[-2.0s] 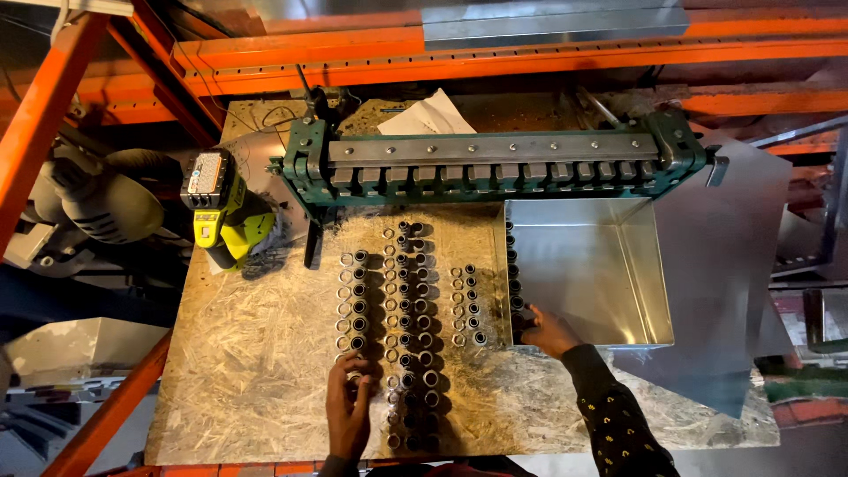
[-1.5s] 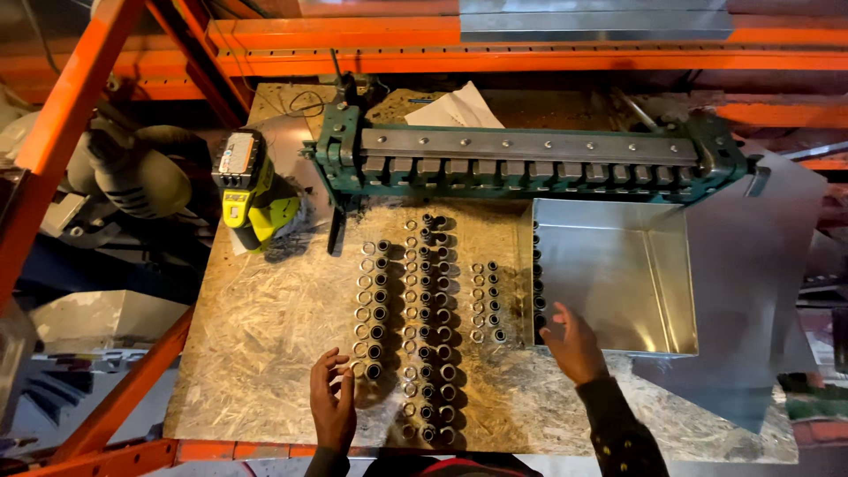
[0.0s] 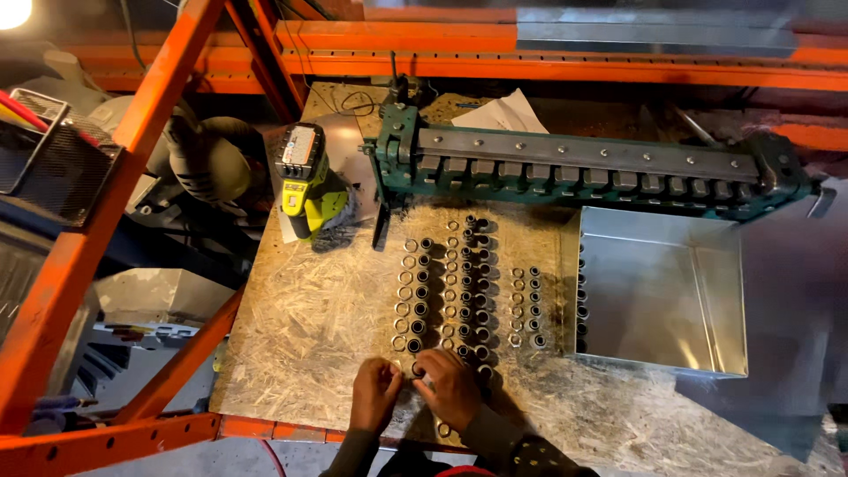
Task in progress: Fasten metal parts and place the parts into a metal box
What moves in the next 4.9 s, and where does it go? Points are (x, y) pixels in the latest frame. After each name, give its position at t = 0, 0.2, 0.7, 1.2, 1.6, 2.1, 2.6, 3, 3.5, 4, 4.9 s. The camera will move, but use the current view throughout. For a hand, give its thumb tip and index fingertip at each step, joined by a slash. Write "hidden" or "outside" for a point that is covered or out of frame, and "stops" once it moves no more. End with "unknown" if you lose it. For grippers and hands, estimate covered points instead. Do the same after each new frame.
metal cable gland fitting: (419, 370) (430, 374) (493, 373) (525, 384) (530, 388) (529, 394) (515, 384) (516, 384) (513, 382) (519, 384) (512, 386)
thin metal lock nut: (396, 366) (413, 378) (481, 370) (514, 381) (521, 387) (527, 388) (534, 388) (538, 393) (537, 391) (519, 381) (521, 389)
left hand: (398, 372)/(394, 373) (414, 381)/(411, 385) (480, 377)/(483, 356) (511, 390)/(514, 366) (519, 394)/(521, 369) (525, 410)/(542, 398) (534, 406)/(522, 360) (535, 409)/(518, 368) (543, 413)/(517, 369) (503, 388)/(507, 374) (547, 417)/(522, 385)
right hand: (416, 383)/(419, 372) (435, 387)/(440, 376) (495, 391)/(497, 363) (526, 401)/(532, 374) (527, 407)/(535, 375) (537, 377)/(515, 391) (534, 376)/(500, 376) (511, 419)/(531, 372) (532, 386)/(511, 373) (540, 384)/(514, 379) (529, 398)/(514, 384)

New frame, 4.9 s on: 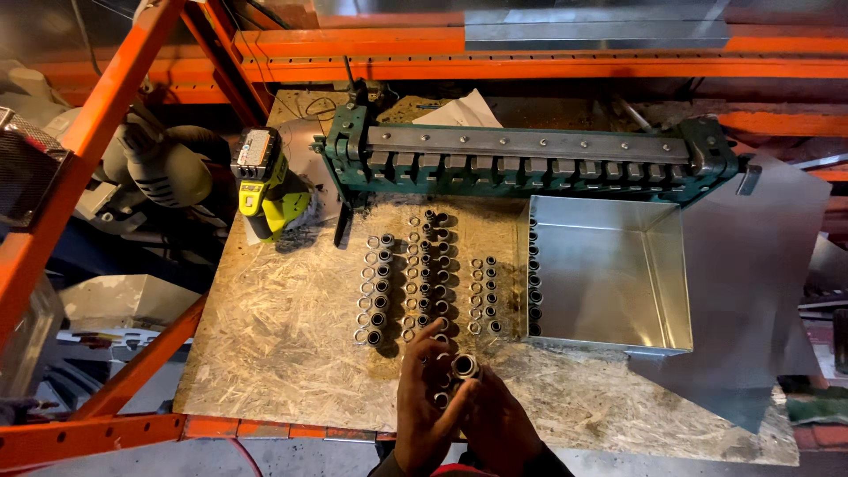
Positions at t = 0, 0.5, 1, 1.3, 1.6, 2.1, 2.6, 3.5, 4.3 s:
left hand: (474, 382)/(452, 354) (473, 381)/(456, 357) (471, 381)/(455, 356) (447, 378)/(449, 362) (472, 384)/(457, 358) (467, 380)/(452, 354) (467, 376)/(452, 353) (460, 368)/(452, 350) (456, 353)/(459, 345)

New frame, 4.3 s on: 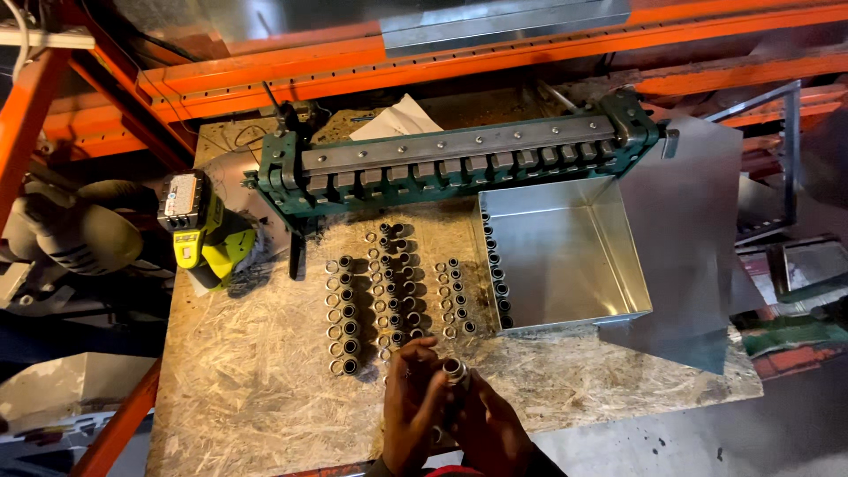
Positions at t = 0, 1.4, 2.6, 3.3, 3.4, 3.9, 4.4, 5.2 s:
metal cable gland fitting: (454, 371) (522, 256) (500, 225) (497, 212) stops
thin metal lock nut: (452, 367) (516, 254) hidden (497, 211) stops
metal cable gland fitting: (351, 366) (351, 366) (351, 366) (351, 366) (351, 366) (355, 365) (366, 366) (403, 358)
thin metal lock nut: (337, 367) (337, 367) (337, 367) (337, 367) (337, 367) (339, 366) (351, 366) (389, 356)
left hand: (432, 369)/(434, 360) (405, 353)/(400, 333) (387, 380)/(375, 365) (345, 384)/(337, 374) (342, 384)/(336, 368) (344, 376)/(343, 372) (353, 373)/(349, 370) (386, 368)/(391, 341)
right hand: (474, 377)/(448, 371) (517, 263)/(526, 253) (501, 230)/(506, 217) (387, 352)/(378, 346) (372, 368)/(361, 359) (364, 374)/(361, 368) (371, 377)/(377, 363) (404, 370)/(403, 345)

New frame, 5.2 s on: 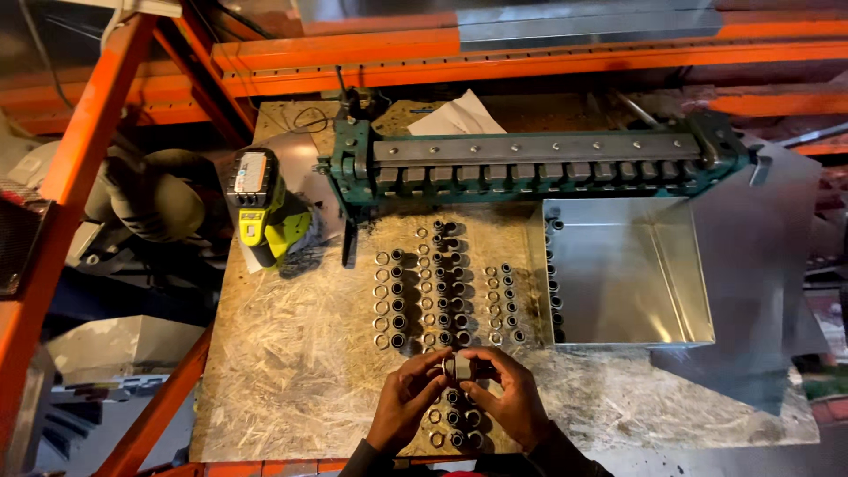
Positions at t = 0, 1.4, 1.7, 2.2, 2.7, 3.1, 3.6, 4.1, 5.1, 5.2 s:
metal cable gland fitting: (461, 368) (522, 393) (523, 391) (519, 384) (516, 383) (513, 383) (505, 378) (505, 369) stops
thin metal lock nut: (448, 364) hidden hidden (541, 392) (538, 395) (522, 386) (503, 375) (504, 365) stops
left hand: (445, 377)/(450, 349) (513, 407)/(535, 394) (517, 414)/(544, 397) (536, 412)/(537, 410) (524, 401)/(520, 389) (526, 406)/(514, 367) (488, 373)/(494, 367) (483, 373)/(484, 367) (485, 376)/(487, 367) (503, 379)/(491, 361)
right hand: (462, 381)/(462, 355) (525, 372)/(511, 393) (524, 370)/(512, 388) (510, 410)/(511, 364) (535, 381)/(506, 365) (530, 375)/(494, 364) (522, 373)/(487, 376) (528, 375)/(499, 368) (523, 370)/(501, 379) (519, 373)/(498, 374)

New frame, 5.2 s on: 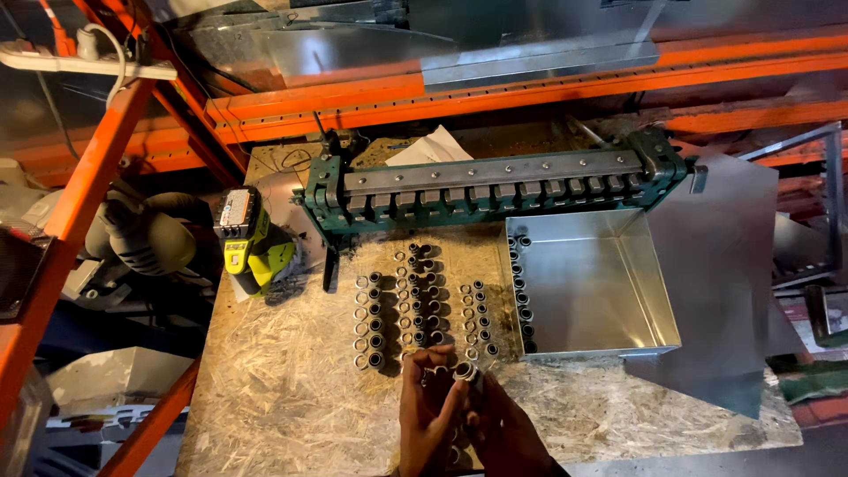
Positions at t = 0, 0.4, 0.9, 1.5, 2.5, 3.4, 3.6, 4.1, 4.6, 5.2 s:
metal cable gland fitting: (466, 374) (466, 374) (462, 375) (466, 380) (466, 380) (500, 339) (538, 302) (544, 266) (533, 259) (527, 255)
thin metal lock nut: (464, 371) (463, 371) (459, 372) (463, 377) (463, 375) (495, 337) (533, 299) (541, 265) (530, 258) (527, 254)
left hand: (456, 377)/(445, 361) (458, 380)/(444, 368) (455, 378)/(442, 366) (450, 377)/(443, 364) (451, 387)/(450, 353) (436, 385)/(432, 358) (422, 385)/(417, 361) (391, 383)/(396, 377) (384, 390)/(391, 390) (375, 392)/(377, 389)
right hand: (486, 379)/(467, 382) (484, 375)/(456, 367) (482, 377)/(444, 371) (483, 380)/(459, 382) (483, 376)/(451, 374) (507, 344)/(497, 357) (532, 307)/(537, 301) (536, 270)/(544, 258) (529, 268)/(535, 256) (516, 271)/(525, 259)

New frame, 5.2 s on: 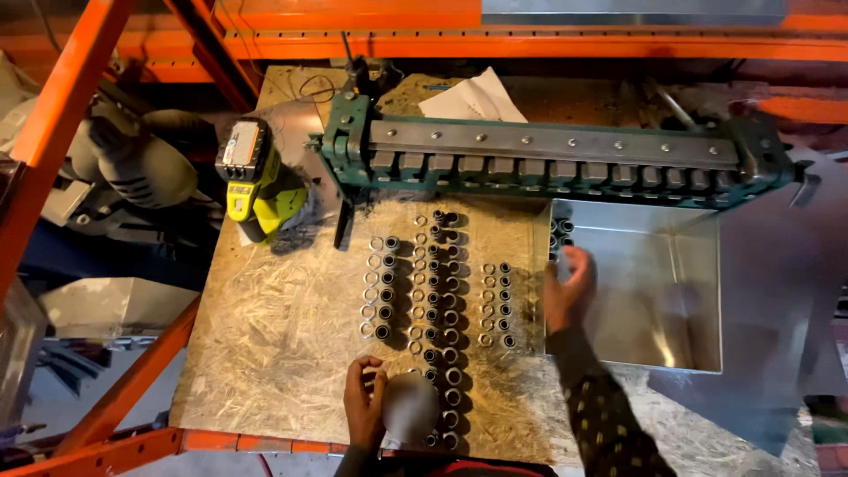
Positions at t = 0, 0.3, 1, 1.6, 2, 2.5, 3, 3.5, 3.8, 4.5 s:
metal cable gland fitting: (383, 333) (383, 333) (386, 334) (393, 353) (394, 368) (396, 383) (403, 386) (435, 389) (469, 384) (494, 382)
thin metal lock nut: (367, 329) (367, 329) (367, 330) (386, 351) (384, 365) (376, 387) (384, 392) (429, 391) (466, 386) (490, 377)
left hand: (379, 369)/(381, 365) (367, 344)/(367, 332) (364, 336)/(363, 334) (380, 357)/(378, 345) (379, 373)/(392, 352) (367, 405)/(383, 381) (365, 398)/(380, 367) (421, 410)/(415, 378) (442, 395)/(454, 379) (482, 385)/(478, 368)
right hand: (551, 262)/(564, 251) (433, 326)/(431, 326) (391, 344)/(390, 342) (389, 369)/(402, 346) (395, 385)/(401, 361) (410, 383)/(404, 388) (425, 390)/(408, 386) (456, 400)/(439, 393) (488, 395)/(473, 393) (509, 386)/(488, 379)

